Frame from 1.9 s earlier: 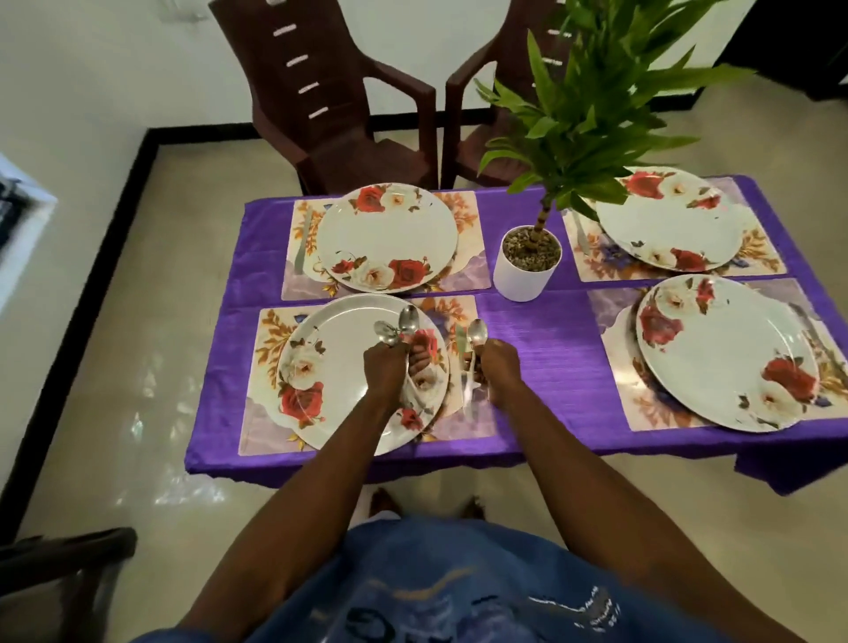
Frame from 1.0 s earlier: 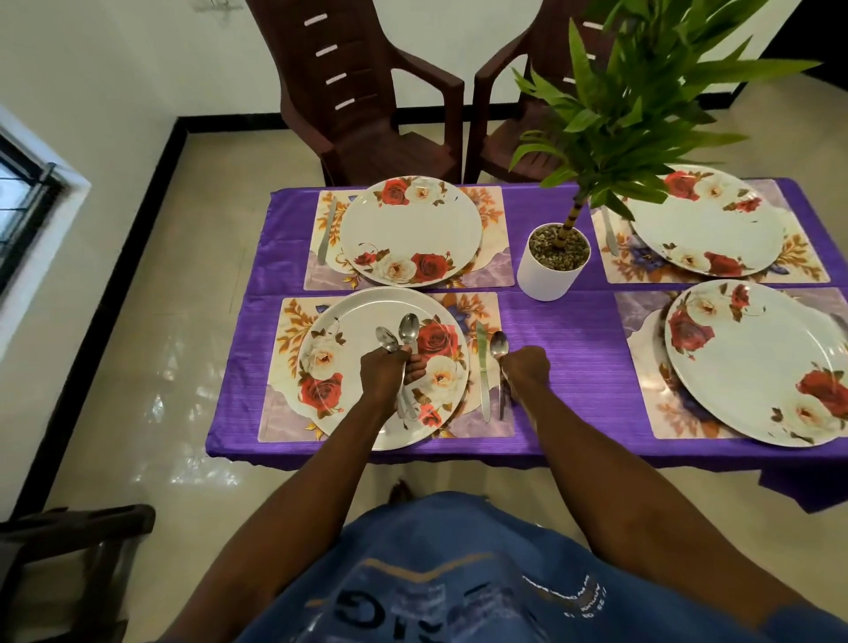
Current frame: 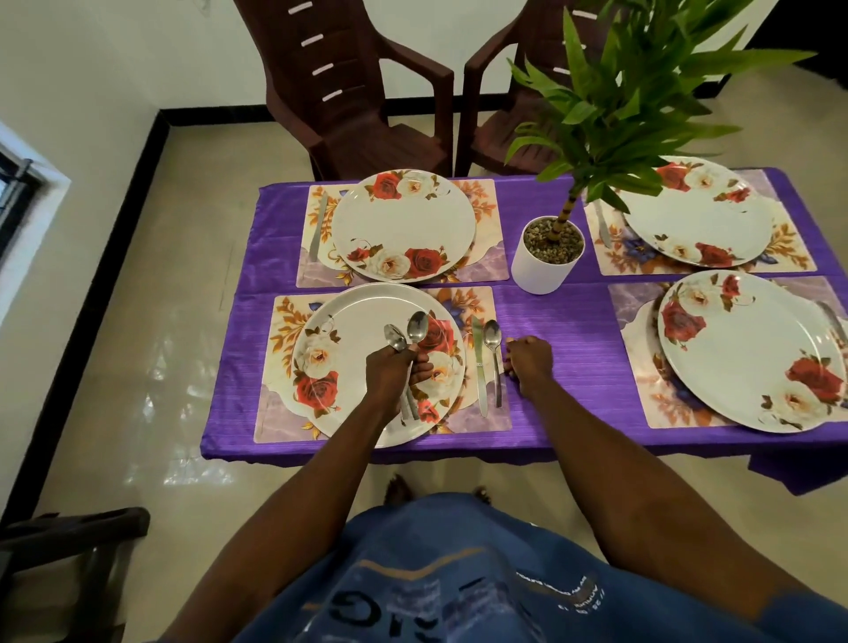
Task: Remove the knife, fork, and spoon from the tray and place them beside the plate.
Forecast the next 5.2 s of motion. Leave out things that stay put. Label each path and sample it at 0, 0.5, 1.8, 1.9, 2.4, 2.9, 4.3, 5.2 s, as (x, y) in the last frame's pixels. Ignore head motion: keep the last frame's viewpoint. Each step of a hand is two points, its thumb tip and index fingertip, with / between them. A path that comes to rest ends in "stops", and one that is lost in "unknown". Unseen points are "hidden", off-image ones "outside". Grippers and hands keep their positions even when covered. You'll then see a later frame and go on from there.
steel spoon: (413, 349) (508, 355) outside outside (830, 339) stops
steel spoon: (403, 366) (490, 360) (820, 321) (814, 317) (814, 320) (825, 340) outside outside
left hand: (415, 348)/(421, 352) (506, 361)/(510, 361) (836, 288)/outside (829, 284)/(840, 306) (821, 285)/(822, 303) (822, 311)/(828, 328) outside outside
right hand: (512, 344)/(509, 351) (521, 345)/(517, 352) outside outside (847, 338)/(835, 334) outside/(841, 324) outside outside

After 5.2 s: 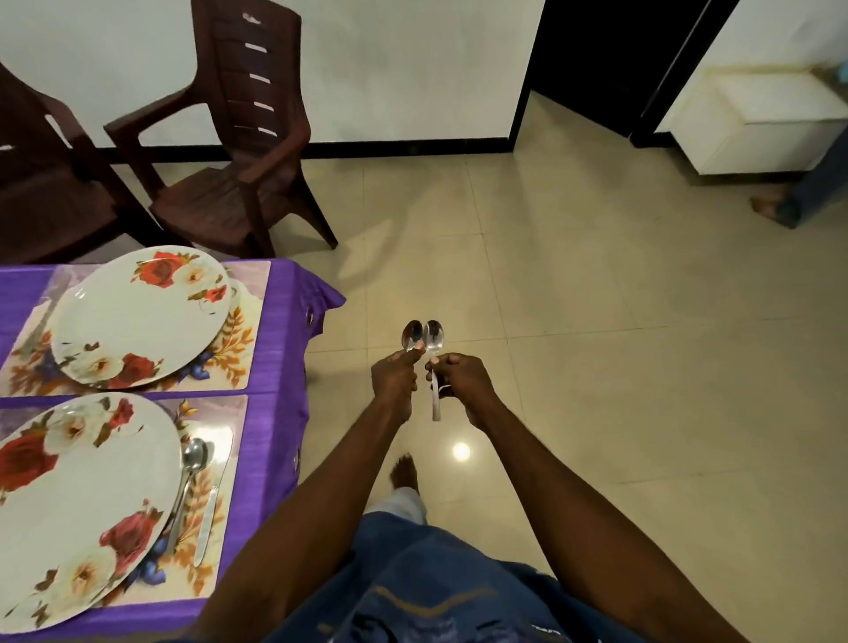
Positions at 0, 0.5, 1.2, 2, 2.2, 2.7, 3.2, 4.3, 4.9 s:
steel spoon: (435, 367) (403, 235) (277, 138) (107, 204) (62, 240) (23, 296) (42, 301) (46, 317) (46, 317)
steel spoon: (411, 358) (365, 241) (252, 166) (99, 235) (87, 276) (66, 318) (94, 311) (48, 307) outside
left hand: (425, 347)/(421, 359) (366, 240)/(376, 235) (262, 167)/(265, 160) (103, 231)/(101, 220) (94, 266)/(89, 257) (63, 309)/(56, 298) (83, 295)/(85, 310) (35, 303)/(34, 310) outside
right hand: (435, 365)/(427, 373) (405, 239)/(395, 238) (285, 144)/(282, 143) (124, 198)/(120, 199) (75, 235)/(77, 233) (33, 292)/(32, 280) (38, 296)/(41, 290) (5, 302)/(11, 295) outside

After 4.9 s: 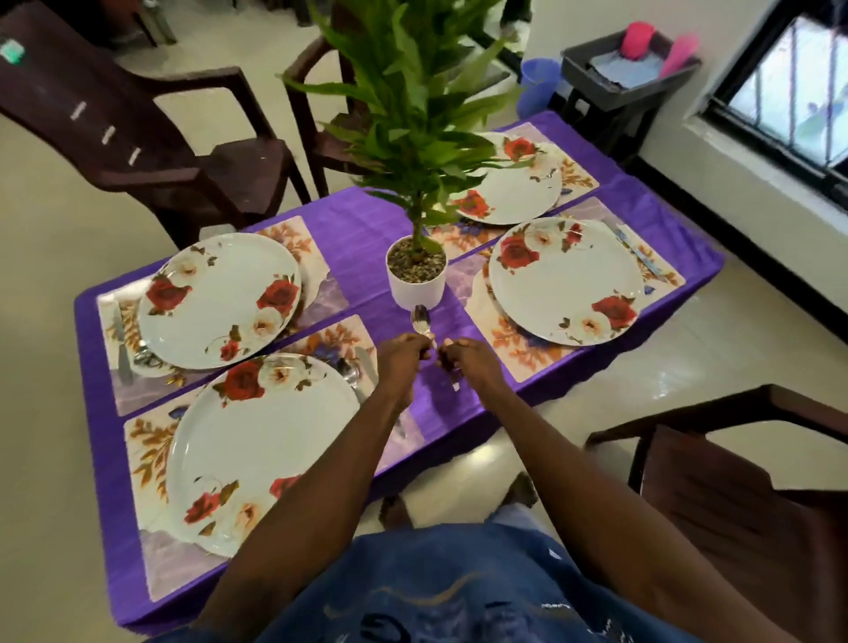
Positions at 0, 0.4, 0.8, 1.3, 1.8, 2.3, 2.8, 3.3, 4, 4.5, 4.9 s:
steel spoon: (433, 343) (560, 309) (636, 272) (644, 235) (618, 242) (619, 243) (618, 240) (618, 240) (618, 240) hidden hidden
left hand: (430, 340)/(432, 344) (559, 310)/(564, 310) (599, 276)/(601, 280) (591, 232)/(599, 234) (576, 233)/(577, 234) (587, 234)/(595, 234) (595, 250)/(594, 252) (661, 225)/(661, 232) (765, 181)/(759, 189) (703, 141)/(697, 149) (627, 86)/(622, 95)
right hand: (448, 350)/(440, 364) (567, 323)/(557, 319) (642, 280)/(638, 274) (656, 245)/(646, 243) (632, 244)/(622, 248) (631, 245)/(623, 246) (650, 231)/(643, 237) (695, 214)/(684, 221) (809, 174)/(800, 181) (745, 128)/(737, 135) (673, 66)/(667, 72)

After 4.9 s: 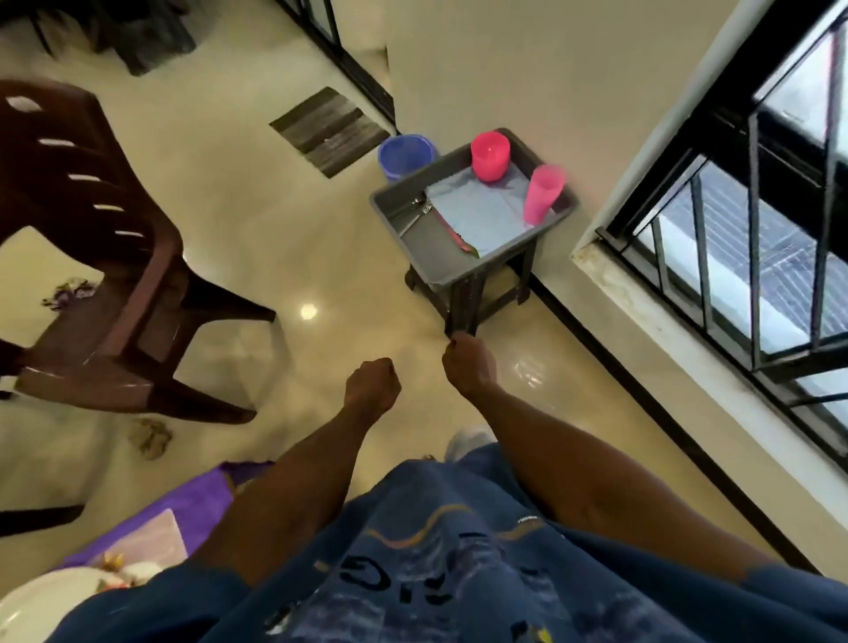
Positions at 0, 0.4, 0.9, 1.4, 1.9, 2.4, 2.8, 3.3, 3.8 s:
steel fork: (407, 208) (407, 208) (407, 208) (413, 212) (414, 236) (411, 232) (416, 224) (427, 220) (366, 296)
left hand: (387, 374)/(388, 377) (374, 265)/(376, 271) (388, 189)/(388, 193) (412, 202)/(410, 200) (416, 216)/(410, 218) (409, 217)/(415, 217) (416, 198)/(416, 206) (414, 195)/(413, 196) (342, 268)/(340, 269)
right hand: (454, 350)/(450, 352) (438, 243)/(436, 247) (438, 206)/(433, 209) (425, 214)/(423, 216) (430, 236)/(428, 239) (426, 238)/(424, 240) (427, 216)/(425, 219) (408, 227)/(404, 225) (310, 276)/(314, 268)

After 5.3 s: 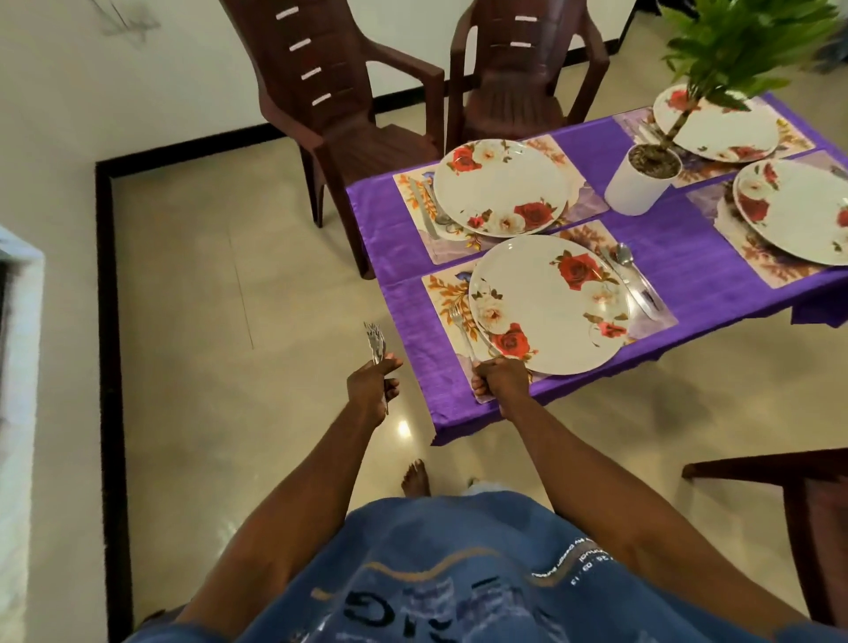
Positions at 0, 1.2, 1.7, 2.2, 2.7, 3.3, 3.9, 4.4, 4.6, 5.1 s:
steel fork: (379, 363) (477, 309) (606, 276) (723, 242) (725, 222) (711, 259) (703, 284) (706, 280) (703, 281) (709, 275)
left hand: (396, 361)/(393, 359) (487, 308)/(492, 309) (621, 274)/(623, 275) (743, 241)/(741, 244) (744, 216)/(738, 220) (724, 257)/(724, 256) (716, 274)/(707, 282) (717, 272)/(715, 279) (716, 273)/(711, 281) (722, 266)/(715, 274)
right hand: (480, 373)/(478, 376) (517, 330)/(512, 334) (638, 300)/(637, 310) (753, 275)/(745, 277) (754, 261)/(762, 256) (759, 267)/(755, 266) (753, 263)/(752, 265) (758, 263)/(757, 260) (766, 260)/(765, 257) (773, 261)/(772, 257)

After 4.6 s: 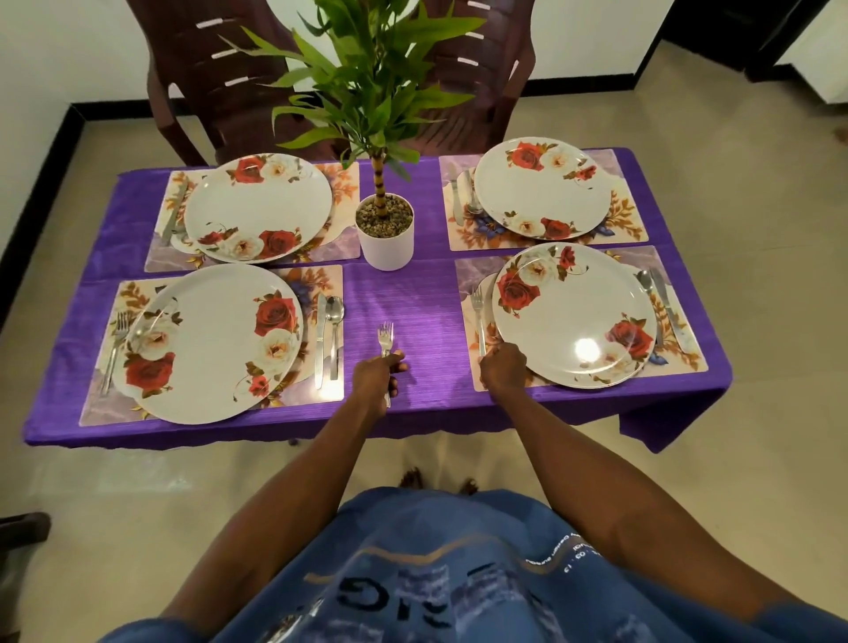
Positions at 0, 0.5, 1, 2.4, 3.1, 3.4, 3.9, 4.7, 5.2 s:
steel fork: (387, 361) (394, 355) (468, 335) outside (735, 158) (690, 111) (582, 92) (572, 122) (615, 157)
steel fork: hidden hidden hidden outside (756, 139) (710, 85) (592, 67) (535, 107) (556, 140)
left hand: (401, 355)/(403, 363) (409, 349)/(410, 356) (479, 325)/(488, 331) outside (733, 156)/(737, 149) (691, 113)/(691, 105) (582, 93)/(583, 86) (569, 124)/(570, 118) (618, 157)/(617, 162)
right hand: (484, 355)/(496, 352) (488, 358)/(500, 353) (539, 343)/(536, 345) outside (766, 152)/(766, 154) (720, 94)/(724, 94) (603, 72)/(607, 69) (533, 106)/(542, 101) (550, 131)/(554, 137)

